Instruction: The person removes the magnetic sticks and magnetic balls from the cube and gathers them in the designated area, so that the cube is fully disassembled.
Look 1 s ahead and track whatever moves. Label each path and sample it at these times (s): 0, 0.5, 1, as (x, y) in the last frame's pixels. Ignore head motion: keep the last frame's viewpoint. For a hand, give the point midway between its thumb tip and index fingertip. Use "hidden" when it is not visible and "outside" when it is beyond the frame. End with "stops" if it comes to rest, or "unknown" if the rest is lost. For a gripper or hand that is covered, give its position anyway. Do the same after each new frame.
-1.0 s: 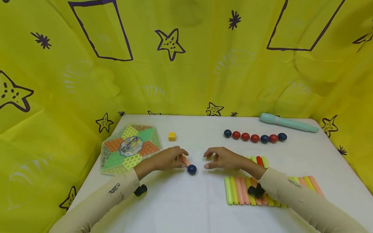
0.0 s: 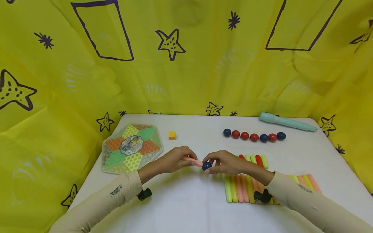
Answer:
pink magnetic stick: (195, 162) (201, 173) hidden
dark blue magnetic ball: (207, 166) (219, 172) hidden
left hand: (199, 163) (205, 175) unknown
right hand: (207, 170) (221, 173) unknown

